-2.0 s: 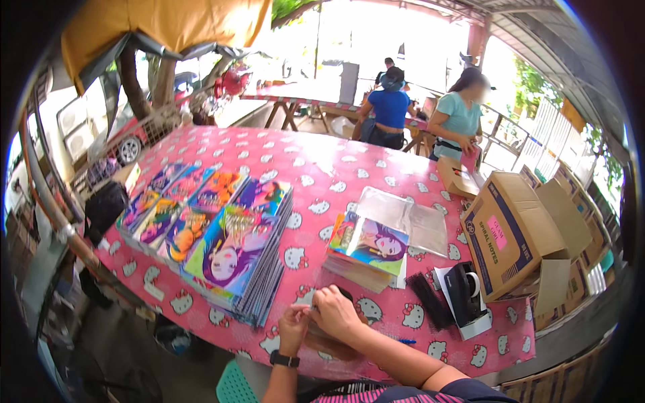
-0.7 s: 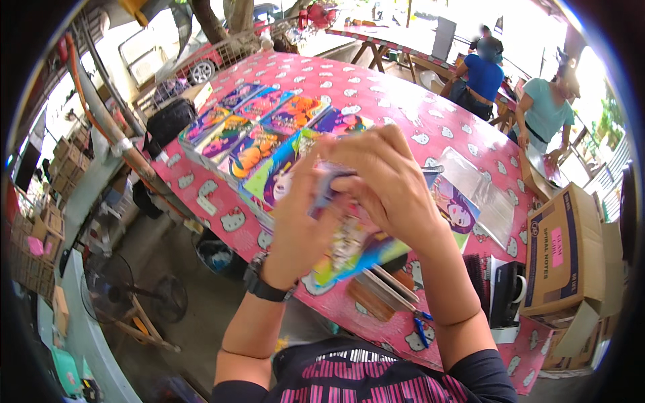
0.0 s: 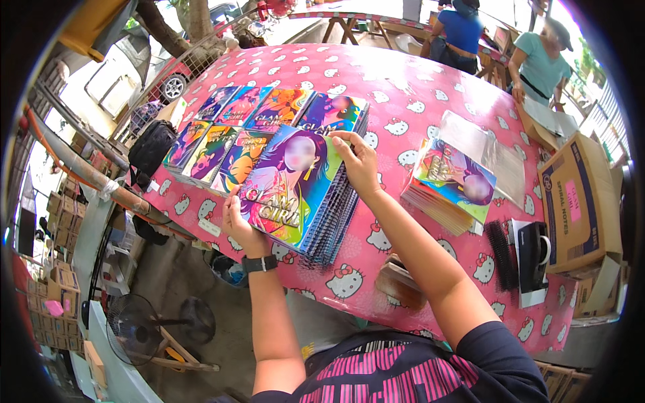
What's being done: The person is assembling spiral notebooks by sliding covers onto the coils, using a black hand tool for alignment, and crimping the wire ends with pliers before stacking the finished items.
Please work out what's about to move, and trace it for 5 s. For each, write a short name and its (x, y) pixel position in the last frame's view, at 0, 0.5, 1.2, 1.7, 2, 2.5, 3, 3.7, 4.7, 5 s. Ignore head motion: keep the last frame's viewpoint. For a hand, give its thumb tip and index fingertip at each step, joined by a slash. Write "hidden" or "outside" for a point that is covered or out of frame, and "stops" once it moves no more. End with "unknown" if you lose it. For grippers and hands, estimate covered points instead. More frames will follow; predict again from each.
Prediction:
purple-haired Glam Girl notebook: (457, 178) (457, 178) (458, 178) (464, 170) (482, 192) (439, 261) (435, 276) (421, 273) (435, 263) (438, 263)
left hand: (233, 198)/(239, 185) (230, 198)/(241, 185) (198, 223)/(187, 215) (362, 253)/(341, 232) (422, 224)/(398, 191) (409, 252)/(404, 232) (408, 267)/(409, 248) (402, 271)/(396, 251) (437, 271)/(439, 259) (441, 268)/(443, 258)
right hand: (336, 136)/(334, 139) (345, 136)/(340, 139) (464, 153)/(467, 143) (485, 176)/(491, 177) (501, 211)/(509, 202) (459, 287)/(458, 277) (455, 295)/(455, 286) (443, 286)/(443, 273) (470, 311)/(471, 300) (457, 304)/(453, 293)

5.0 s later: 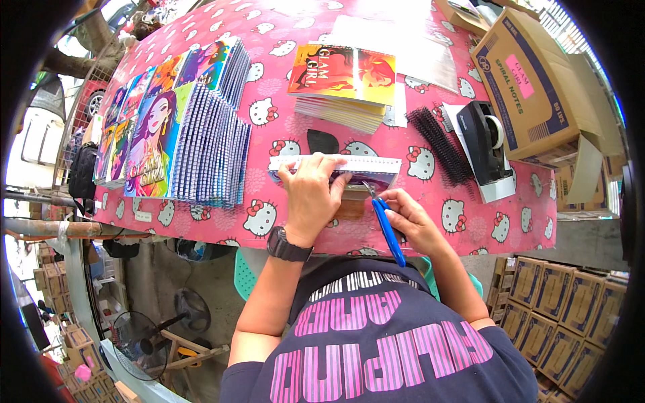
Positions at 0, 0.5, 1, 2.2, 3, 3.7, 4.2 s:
purple-haired Glam Girl notebook: (341, 170) (341, 169) (335, 170) (315, 180) (314, 180) (309, 185) (303, 182)
blue-handled pliers: (385, 222) (381, 200) (433, 189) (409, 202) stops
black spiral coil: hidden hidden hidden (431, 132) (390, 194) (380, 208) (393, 203)
left hand: (346, 175)/(343, 162) (340, 158)/(339, 159) (331, 185)/(339, 163) (263, 178)/(265, 176) (365, 194)/(367, 186) (357, 207)/(358, 203) (376, 205)/(373, 198)
right hand: (384, 212)/(376, 200) (374, 194)/(359, 188) (429, 182)/(414, 176) (426, 139)/(434, 133) (392, 187)/(382, 179) (383, 208)/(376, 201) (385, 166)/(373, 156)

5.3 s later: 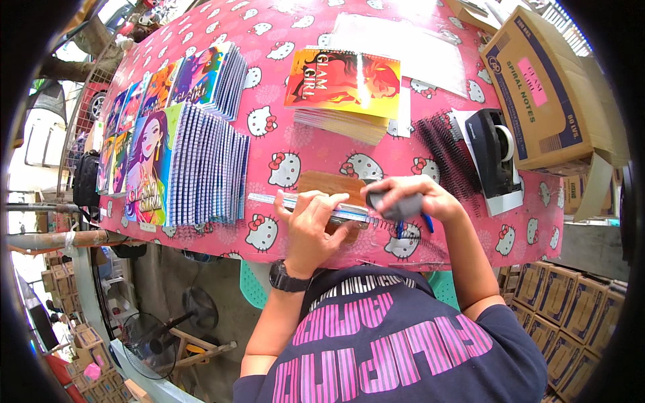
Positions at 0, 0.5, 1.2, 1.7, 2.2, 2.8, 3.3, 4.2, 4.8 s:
purple-haired Glam Girl notebook: (307, 207) (317, 205) (316, 206) (316, 202) (322, 213) (325, 210) (327, 221) (321, 226) (139, 143)
black hand tool: (395, 205) (380, 214) (349, 205) (327, 200) (310, 197) (310, 174) (325, 166) stops
black spiral coil: (388, 229) (365, 223) (388, 221) (355, 206) (332, 208) (335, 203) (342, 209) (321, 205) (188, 157)
left hand: (352, 223)/(348, 197) (334, 216)/(328, 188) (327, 211)/(316, 184) (300, 196)/(263, 176) (282, 190)/(271, 174) (283, 190)/(275, 173) (311, 199)/(300, 184) (338, 207)/(316, 181) (124, 214)/(119, 209)
right hand: (422, 212)/(387, 209) (394, 226)/(372, 207) (378, 208)/(356, 200) (364, 197)/(337, 195) (327, 196)/(320, 188) (320, 169)/(311, 168) (312, 206)/(304, 175) (335, 203)/(318, 183) (185, 45)/(180, 43)

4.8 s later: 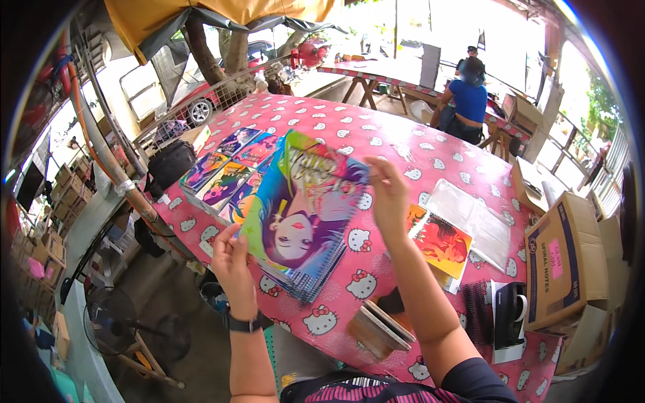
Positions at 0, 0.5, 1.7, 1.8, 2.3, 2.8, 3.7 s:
purple-haired Glam Girl notebook: (302, 205) (286, 227) stops
orange Glam Girl notebook: (439, 240) (439, 240) (384, 292) (383, 297) (380, 329) (368, 317) (360, 306)
black spiral coil: (333, 242) (312, 246) hidden hidden hidden hidden hidden
left hand: (243, 238)/(237, 229) (217, 227)/(239, 221) (370, 301)/(365, 269) (360, 303)/(357, 285) (357, 321)/(359, 312) (348, 310)/(349, 284) (326, 279)/(327, 262)
right hand: (371, 167)/(367, 161) (332, 200)/(331, 192) (432, 315)/(437, 306) (423, 324)/(429, 311) (413, 347)/(415, 337) (392, 334)/(402, 317) (470, 308)/(474, 306)

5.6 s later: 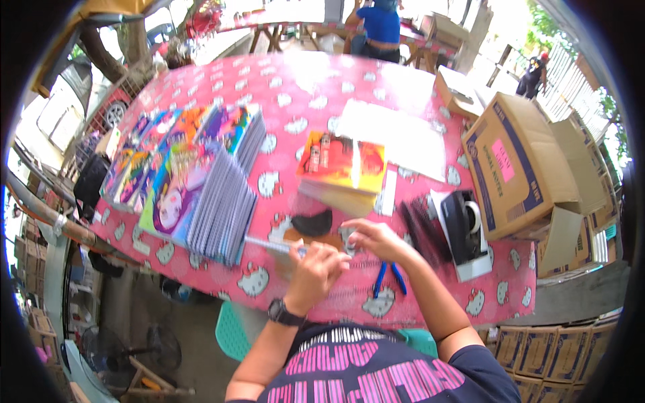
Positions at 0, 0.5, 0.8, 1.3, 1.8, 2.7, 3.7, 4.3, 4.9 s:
orange Glam Girl notebook: (292, 251) (295, 248) (289, 248) (287, 250) (297, 249) (296, 250) (313, 251) (321, 247) (310, 253)
black hand tool: (312, 223) (354, 239) (347, 241) (357, 243) (345, 237) (322, 233) (303, 222) (319, 220) (319, 220)
black spiral coil: (358, 257) (360, 266) (359, 272) (361, 270) (345, 257) (323, 255) (311, 248) (322, 248) (305, 246)
left hand: (348, 269)/(346, 260) (345, 263)/(346, 258) (342, 265)/(341, 255) (335, 271)/(330, 251) (325, 260)/(316, 234) (290, 245)/(253, 217) (265, 238)/(263, 224) (278, 239)/(279, 228) (300, 243)/(295, 233)
right hand: (351, 240)/(344, 222) (347, 246)/(352, 231) (346, 261)/(346, 233) (371, 247)/(350, 244) (352, 253)/(344, 244) (332, 241)/(322, 236) (303, 231)/(299, 223) (299, 240)/(298, 219) (301, 246)/(303, 236)

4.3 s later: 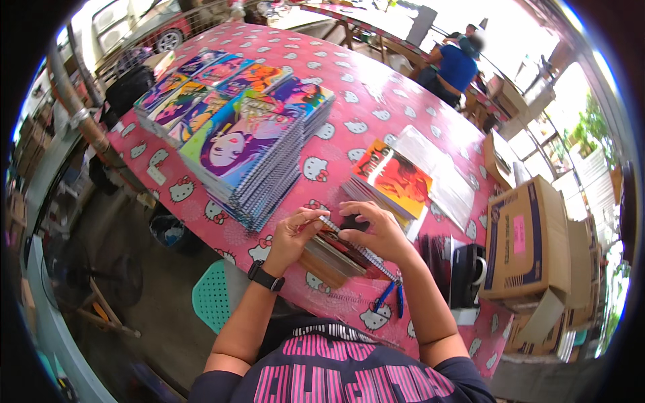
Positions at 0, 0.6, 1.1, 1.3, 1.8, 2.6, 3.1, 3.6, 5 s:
orange Glam Girl notebook: (355, 248) (347, 249) (245, 103) (233, 130) stops
orange Glam Girl notebook: (393, 178) (393, 178) (393, 178) (393, 179) (406, 179) (317, 241) (330, 241) stops
black spiral coil: (361, 249) (354, 241) (201, 81) (204, 115) (206, 115) hidden hidden hidden hidden
black spiral coil: hidden hidden hidden hidden hidden hidden (437, 256) (386, 272) (383, 280)
left hand: (319, 224)/(324, 214) (345, 237)/(344, 225) (199, 126)/(177, 107) (193, 145)/(176, 130) (189, 146)/(158, 132) (294, 226)/(289, 203) (362, 261)/(353, 225) (372, 268)/(375, 250) (365, 281)/(369, 275)
right hand: (342, 234)/(346, 214) (349, 240)/(354, 232) (430, 173)/(439, 164) (416, 191)/(429, 191) (423, 205)/(436, 200) (402, 261)/(407, 253) (441, 249)/(446, 244) (387, 268)/(385, 256) (381, 265)/(377, 252)

